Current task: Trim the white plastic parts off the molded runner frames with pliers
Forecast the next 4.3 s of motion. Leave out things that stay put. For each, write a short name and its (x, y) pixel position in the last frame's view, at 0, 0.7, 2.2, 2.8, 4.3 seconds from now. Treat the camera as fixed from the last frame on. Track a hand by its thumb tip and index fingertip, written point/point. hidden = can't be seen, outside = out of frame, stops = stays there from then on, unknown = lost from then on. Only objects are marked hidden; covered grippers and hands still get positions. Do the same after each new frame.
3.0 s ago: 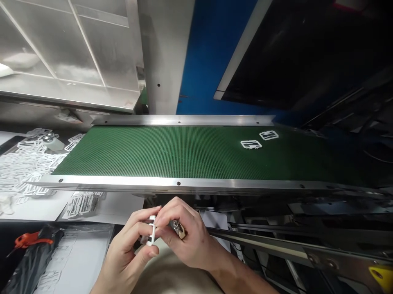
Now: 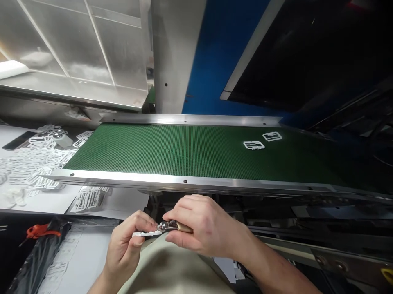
small pliers with tan handles: (172, 225) (165, 235) (167, 237) (165, 229) (158, 208)
white plastic molded frame: (147, 234) (144, 238) (142, 243) (152, 221) (77, 206)
left hand: (141, 237)/(153, 235) (143, 239)/(149, 238) (130, 246)/(149, 244) (148, 234)/(139, 208) (71, 206)/(75, 208)
right hand: (163, 241)/(165, 221) (157, 243)/(160, 229) (151, 249)/(154, 242) (158, 225)/(161, 228) (150, 210)/(155, 216)

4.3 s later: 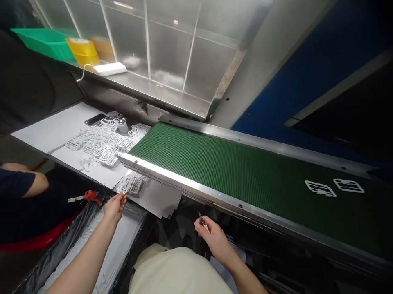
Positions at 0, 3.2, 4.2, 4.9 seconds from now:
small pliers with tan handles: (203, 223) (311, 202) (265, 241) (285, 273)
white plastic molded frame: (320, 189) (271, 200) (228, 244) (235, 274)
right hand: (196, 222)/(198, 230) (293, 198)/(291, 201) (253, 250)/(242, 238) (257, 262)/(254, 260)

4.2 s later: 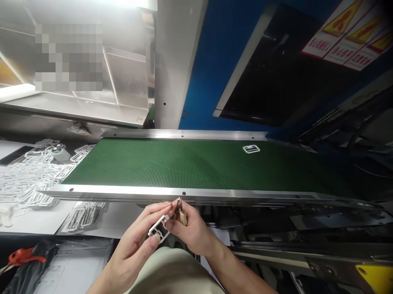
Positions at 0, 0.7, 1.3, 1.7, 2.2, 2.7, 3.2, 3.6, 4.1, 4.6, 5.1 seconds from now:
small pliers with tan handles: (182, 212) (188, 230) (190, 227) (185, 228) (180, 236) (178, 227) (168, 232) (163, 232) (152, 231) (117, 240) (113, 233)
white plastic molded frame: (160, 229) (158, 252) (155, 239) (155, 239) (151, 235) (146, 231) (144, 233) (140, 235) (129, 240) (99, 246) (95, 237)
left hand: (155, 230)/(167, 210) (142, 237)/(157, 243) (155, 236)/(153, 245) (142, 243)/(155, 231) (153, 243)/(154, 218) (147, 240)/(149, 216) (147, 238)/(149, 215) (143, 241)/(145, 218) (115, 246)/(137, 234) (89, 248)/(110, 243) (86, 240)/(107, 236)
right hand: (165, 224)/(169, 219) (167, 233)/(165, 232) (171, 237)/(168, 228) (165, 236)/(165, 229) (162, 239)/(161, 235) (165, 236)/(162, 221) (160, 238)/(164, 222) (161, 232)/(163, 223) (139, 249)/(144, 222) (106, 249)/(117, 233) (103, 238)/(114, 228)

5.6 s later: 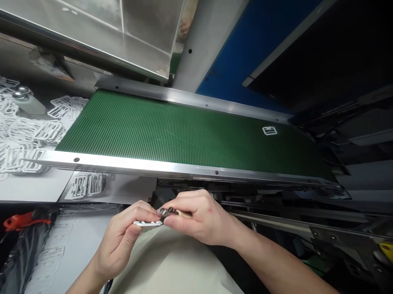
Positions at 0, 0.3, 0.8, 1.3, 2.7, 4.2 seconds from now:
small pliers with tan handles: (172, 213) (176, 216) (186, 211) (175, 228) (178, 223) (181, 205)
white plastic molded frame: (148, 223) (148, 229) (146, 228) (144, 232) (150, 224) (71, 186)
left hand: (137, 226)/(157, 223) (133, 229)/(158, 229) (130, 230)/(158, 227) (139, 234)/(164, 227) (148, 220)/(148, 219) (74, 194)/(72, 197)
right hand: (163, 221)/(159, 216) (167, 228)/(160, 216) (179, 220)/(177, 214) (164, 233)/(165, 231) (159, 227)/(160, 225) (171, 203)/(172, 209)

